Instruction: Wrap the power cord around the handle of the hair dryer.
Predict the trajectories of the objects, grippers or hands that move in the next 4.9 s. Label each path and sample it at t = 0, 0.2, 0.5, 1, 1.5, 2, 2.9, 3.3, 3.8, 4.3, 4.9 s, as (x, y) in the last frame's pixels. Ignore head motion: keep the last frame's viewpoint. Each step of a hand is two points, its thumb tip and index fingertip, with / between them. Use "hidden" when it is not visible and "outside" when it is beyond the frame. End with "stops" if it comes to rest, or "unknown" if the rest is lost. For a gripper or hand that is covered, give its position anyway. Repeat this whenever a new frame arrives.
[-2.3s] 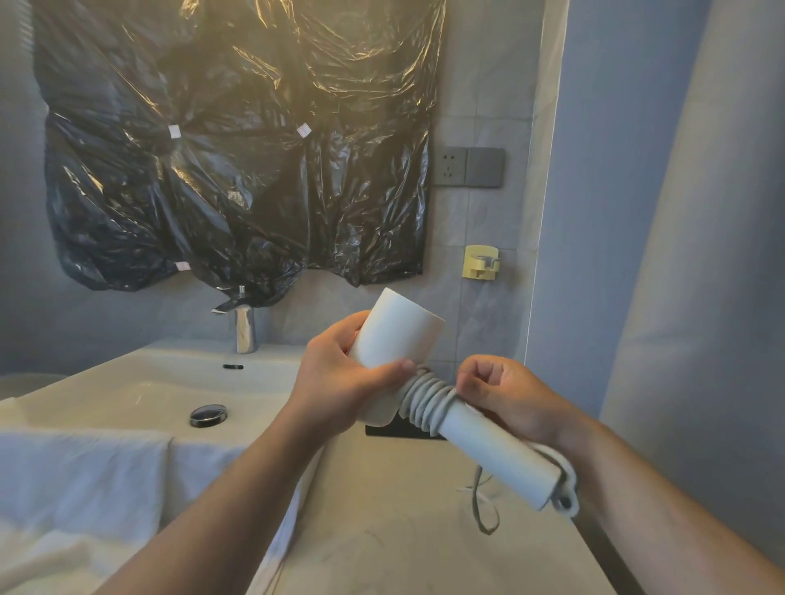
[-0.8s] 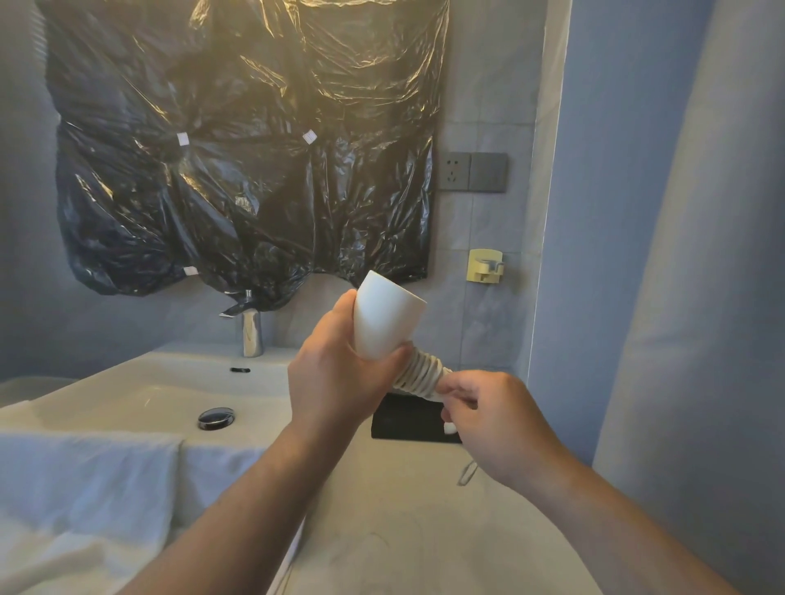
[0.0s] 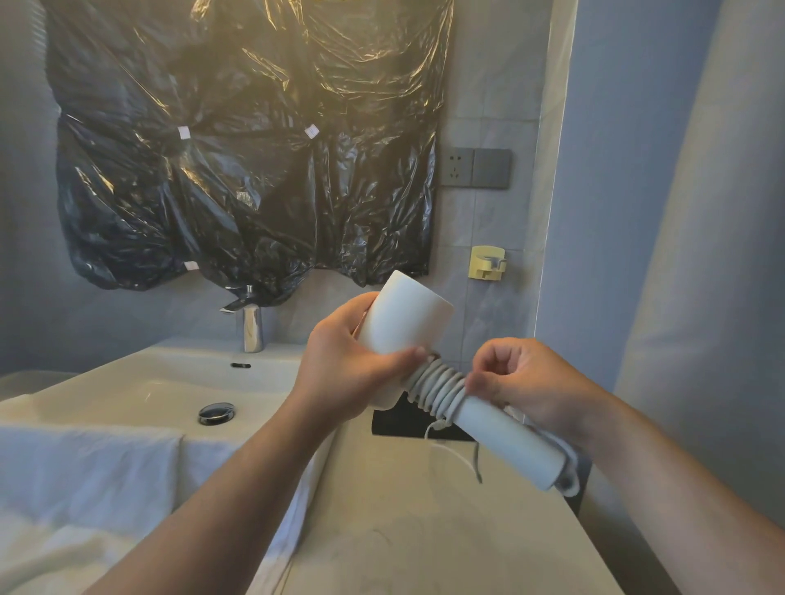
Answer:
white hair dryer with power cord: (422, 373) (422, 363) (428, 348) (403, 334) (403, 348) (414, 365) (424, 367) (411, 346) (387, 333) (406, 361) (430, 355)
left hand: (424, 351)/(404, 306) (421, 339)/(402, 298) (421, 323)/(404, 299) (391, 306)/(368, 307) (402, 318)/(359, 287) (419, 338)/(387, 298) (416, 341)/(405, 302) (399, 316)/(382, 301) (374, 306)/(347, 298) (408, 332)/(374, 284) (422, 322)/(406, 292)
right hand: (460, 391)/(472, 385) (488, 365)/(477, 365) (496, 342)/(485, 343) (451, 370)/(439, 360) (454, 382)/(437, 389) (450, 377)/(461, 374) (491, 372)/(476, 380) (470, 355)/(474, 344) (435, 381)/(427, 383) (451, 368)/(460, 367) (528, 365)/(501, 357)

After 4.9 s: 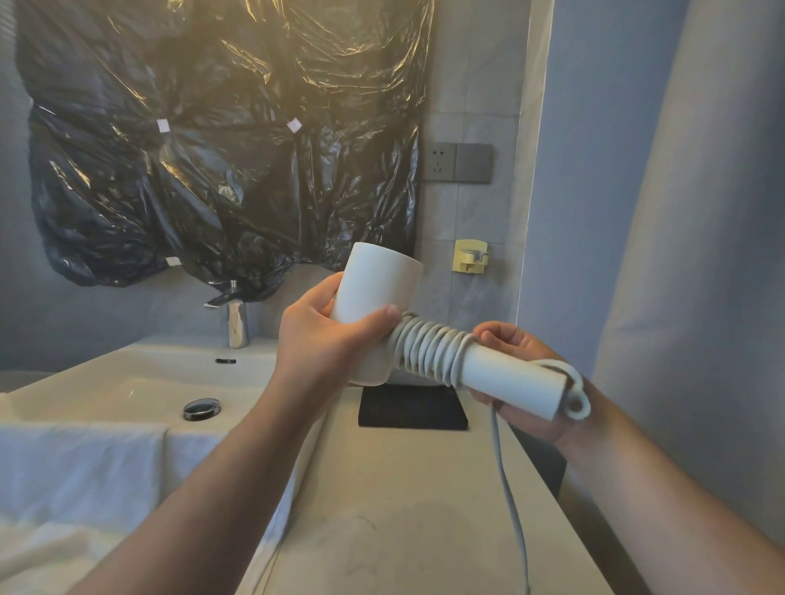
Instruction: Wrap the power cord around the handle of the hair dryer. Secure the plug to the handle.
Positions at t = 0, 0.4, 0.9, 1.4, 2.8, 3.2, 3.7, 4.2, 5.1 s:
white hair dryer with power cord: (407, 341) (386, 335) (369, 341) (384, 364) (412, 476) (402, 476) (408, 465) (398, 472) (399, 474)
left hand: (400, 310)/(385, 281) (378, 304)/(361, 294) (358, 314)/(325, 298) (383, 337)/(349, 283) (375, 467)/(390, 486) (383, 463)/(387, 501) (386, 450)/(386, 427) (398, 443)/(399, 417) (379, 431)/(390, 429)
right hand: (498, 347)/(476, 342) (442, 363)/(443, 353) (426, 405)/(425, 416) (439, 380)/(442, 378) (415, 407)/(417, 433) (402, 418)/(406, 438) (411, 404)/(407, 422) (420, 462)/(408, 424) (429, 442)/(418, 429)

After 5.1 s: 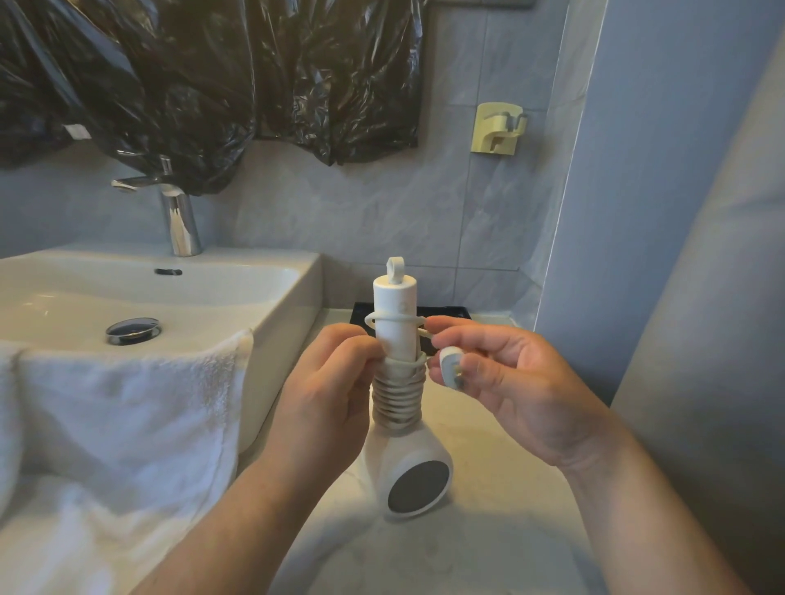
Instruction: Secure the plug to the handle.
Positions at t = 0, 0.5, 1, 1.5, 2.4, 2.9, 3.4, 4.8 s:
white hair dryer with power cord: (399, 417) (412, 427) (399, 411) (400, 413) (405, 431) (404, 430) (407, 432) (401, 441)
left hand: (367, 352)/(383, 348) (424, 397)/(405, 356) (405, 372)/(397, 351) (382, 362)/(385, 360) (383, 365)/(390, 360) (375, 359)/(393, 352) (382, 369)/(386, 368) (382, 357)/(391, 356)
right hand: (454, 366)/(430, 346) (446, 339)/(423, 333) (449, 358)/(448, 340) (407, 352)/(428, 349) (439, 344)/(414, 340) (439, 349)/(412, 344) (423, 350)/(429, 330) (411, 356)/(427, 337)

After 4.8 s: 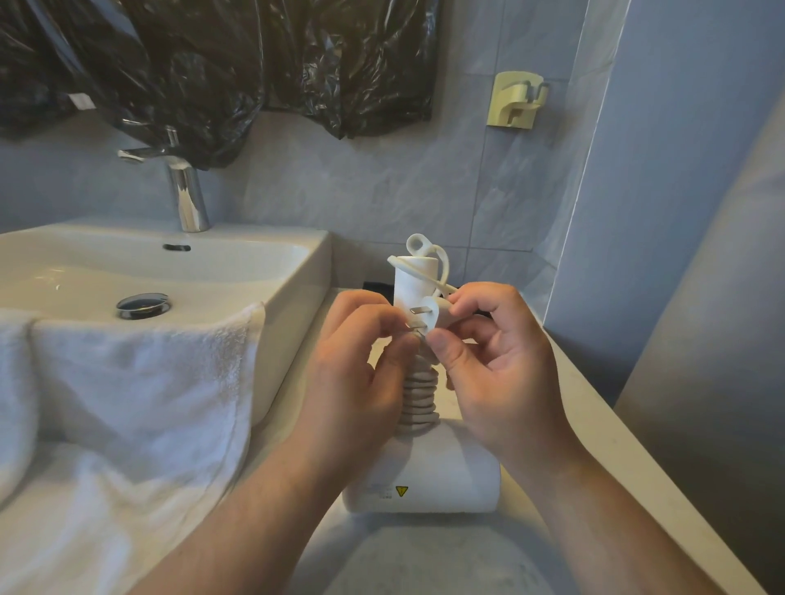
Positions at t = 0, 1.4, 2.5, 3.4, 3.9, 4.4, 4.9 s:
white hair dryer with power cord: (418, 415) (416, 411) (417, 413) (412, 413) (409, 413) (404, 418) (404, 421)
left hand: (398, 332)/(407, 330) (399, 338)/(407, 320) (394, 337)/(402, 334) (393, 331)/(400, 329) (396, 322)/(409, 312) (394, 324)/(407, 303) (409, 343)/(391, 343)
right hand: (429, 329)/(448, 309) (431, 345)/(435, 303) (438, 329)/(432, 322) (431, 343)/(417, 325) (428, 340)/(426, 320) (441, 331)/(432, 316) (428, 336)/(425, 329)

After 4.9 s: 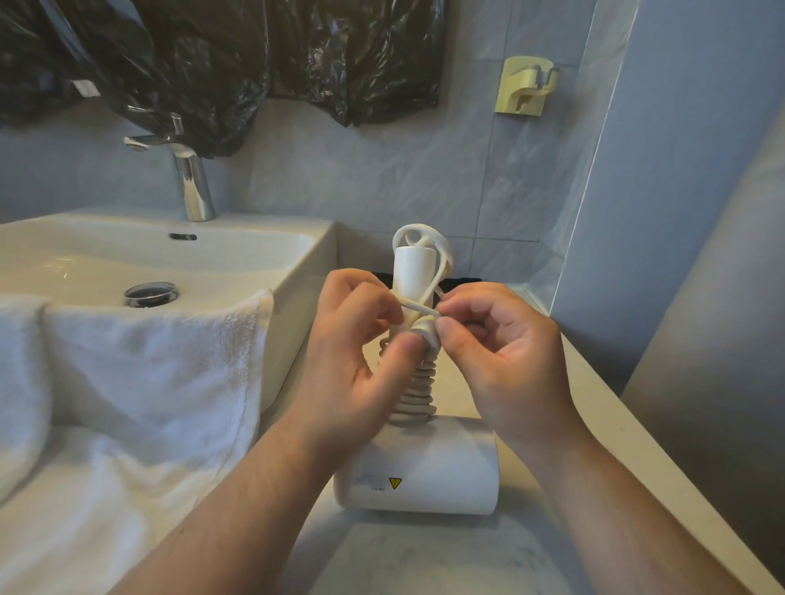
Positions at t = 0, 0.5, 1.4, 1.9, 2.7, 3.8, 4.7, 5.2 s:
white hair dryer with power cord: (413, 406) (424, 418) (450, 428) (458, 426) (471, 418) (462, 403) stops
left hand: (419, 328)/(401, 328) (432, 346)/(404, 335) (439, 357)/(438, 336) (454, 348)/(439, 346) (448, 372)/(453, 372) (442, 368)/(411, 388) (439, 368)/(426, 384) (444, 365)/(430, 379)
right hand: (438, 322)/(435, 314) (448, 308)/(472, 227) (462, 296)/(445, 290) (458, 295)/(469, 299) (467, 310)/(472, 310) (443, 335)/(454, 320) (455, 348)/(452, 336) (466, 353)/(450, 336)

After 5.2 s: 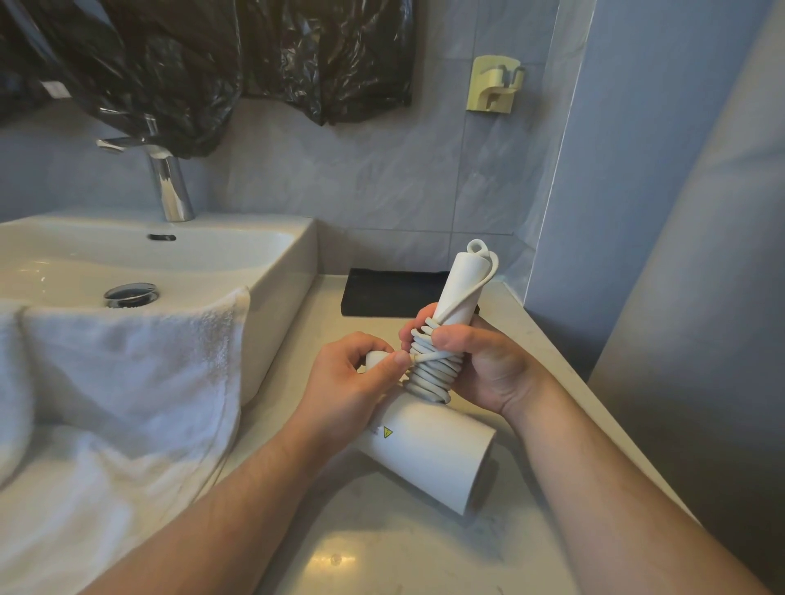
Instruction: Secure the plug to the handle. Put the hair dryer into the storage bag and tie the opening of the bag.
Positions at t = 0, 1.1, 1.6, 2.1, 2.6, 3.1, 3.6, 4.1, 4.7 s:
white hair dryer with power cord: (429, 389) (435, 353) (412, 335) (409, 259) outside outside outside outside outside
left hand: (411, 353)/(401, 367) (394, 365)/(398, 368) (372, 350)/(367, 328) (361, 238)/(372, 267) outside/(191, 37) outside unknown
right hand: (430, 341)/(417, 326) (478, 277)/(473, 288) (478, 296)/(468, 297) (476, 200)/(462, 221) outside outside unknown

